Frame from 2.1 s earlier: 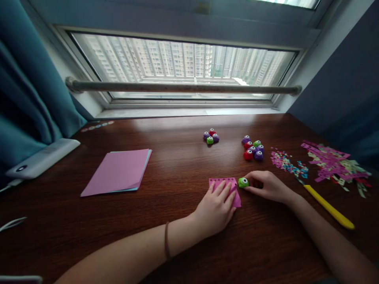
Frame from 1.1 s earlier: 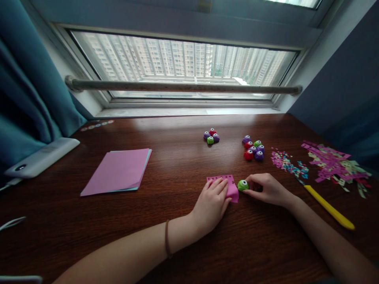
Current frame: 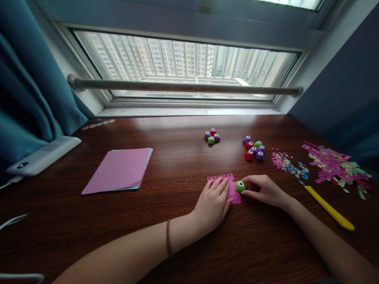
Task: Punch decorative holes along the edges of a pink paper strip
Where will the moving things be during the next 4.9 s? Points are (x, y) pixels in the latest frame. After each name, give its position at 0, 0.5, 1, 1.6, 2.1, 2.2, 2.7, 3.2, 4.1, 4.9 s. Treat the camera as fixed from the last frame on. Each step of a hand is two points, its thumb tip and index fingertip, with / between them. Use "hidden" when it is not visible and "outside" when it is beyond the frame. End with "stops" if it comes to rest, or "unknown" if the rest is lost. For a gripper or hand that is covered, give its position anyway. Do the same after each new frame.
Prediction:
left hand: (232, 200)/(231, 184) (231, 198)/(232, 184) (231, 199)/(233, 183) (234, 194)/(239, 177) (235, 196)/(243, 181) stops
right hand: (243, 193)/(241, 187) (242, 190)/(236, 181) (242, 190)/(235, 180) (246, 191)/(238, 180) (245, 195)/(240, 191) (245, 194)/(240, 190) (246, 193)/(240, 193) (249, 194)/(239, 193) (249, 194)/(239, 190) (247, 194)/(238, 189)

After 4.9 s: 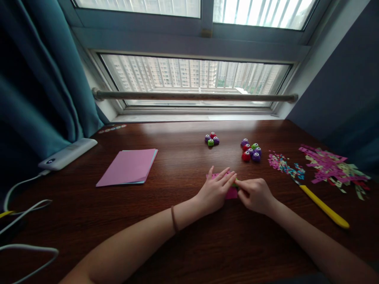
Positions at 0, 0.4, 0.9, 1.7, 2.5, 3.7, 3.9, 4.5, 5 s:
green craft punch: (235, 185) (234, 183) (234, 183) hidden (235, 180) (244, 164) stops
left hand: (228, 191)/(237, 177) (228, 188)/(236, 173) (227, 189)/(238, 176) (232, 184)/(234, 178) (226, 195)/(227, 174) stops
right hand: (242, 190)/(234, 186) (238, 174)/(234, 169) (232, 176)/(229, 165) (233, 177)/(228, 166) (236, 185)/(234, 179) (234, 185)/(236, 185) (237, 178)/(239, 179) (274, 158)/(271, 159) (279, 155)/(276, 159)

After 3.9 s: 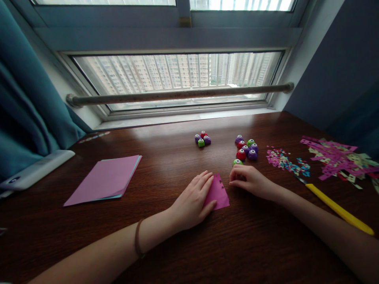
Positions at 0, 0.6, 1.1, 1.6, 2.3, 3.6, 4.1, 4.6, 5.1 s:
green craft punch: (237, 163) (237, 163) (237, 163) (236, 164) (239, 160) (243, 156) stops
right hand: (230, 182)/(233, 184) (272, 154)/(270, 156) (279, 151)/(276, 156) (241, 166)/(237, 168) (238, 168)/(233, 164) (237, 170)/(234, 169) (233, 173)/(231, 174) (203, 149)/(205, 144) (200, 145)/(198, 145)

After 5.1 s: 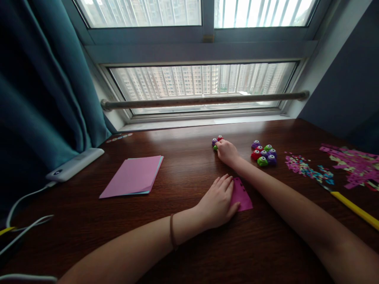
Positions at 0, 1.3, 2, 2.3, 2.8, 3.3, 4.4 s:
green craft punch: (216, 148) (256, 176) (253, 182) (255, 182) (254, 184) (254, 186) (254, 187)
right hand: (219, 147)/(216, 147) (256, 182)/(251, 171) (253, 189)/(251, 181) (254, 187)/(251, 181) (254, 190)/(251, 182) (254, 192)/(250, 185) (255, 192)/(250, 185)

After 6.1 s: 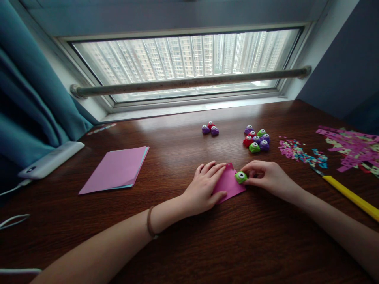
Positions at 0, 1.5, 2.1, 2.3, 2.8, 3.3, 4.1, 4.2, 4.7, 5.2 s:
right hand: (243, 181)/(241, 175) (243, 182)/(237, 170) (242, 183)/(237, 169) (243, 183)/(236, 170) (242, 170)/(237, 158) (241, 173)/(236, 160) (241, 172)/(236, 161) (240, 173)/(236, 162) (240, 173)/(237, 162) (244, 183)/(239, 177)

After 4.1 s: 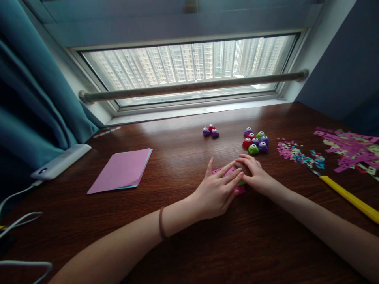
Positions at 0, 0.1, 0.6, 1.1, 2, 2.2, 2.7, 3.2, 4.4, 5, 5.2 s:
pink paper with punched holes: (229, 181) (229, 181) (229, 183) (230, 184) (230, 186) (230, 188) stops
green craft punch: (241, 181) (241, 180) (241, 182) (242, 180) (251, 158) stops
left hand: (237, 191)/(246, 176) (236, 191)/(246, 176) (231, 192)/(243, 173) (233, 193)/(233, 169) (229, 193)/(232, 165) (228, 194)/(230, 163) (228, 196)/(232, 163) (229, 196)/(234, 165) stops
right hand: (240, 173)/(236, 162) (240, 173)/(236, 163) (239, 173)/(236, 163) (243, 183)/(238, 177) (249, 163)/(255, 154) (249, 161)/(252, 157) (238, 182)/(239, 184) (240, 180)/(241, 182) (240, 182)/(242, 182) (241, 174)/(242, 176) (243, 169)/(243, 167)

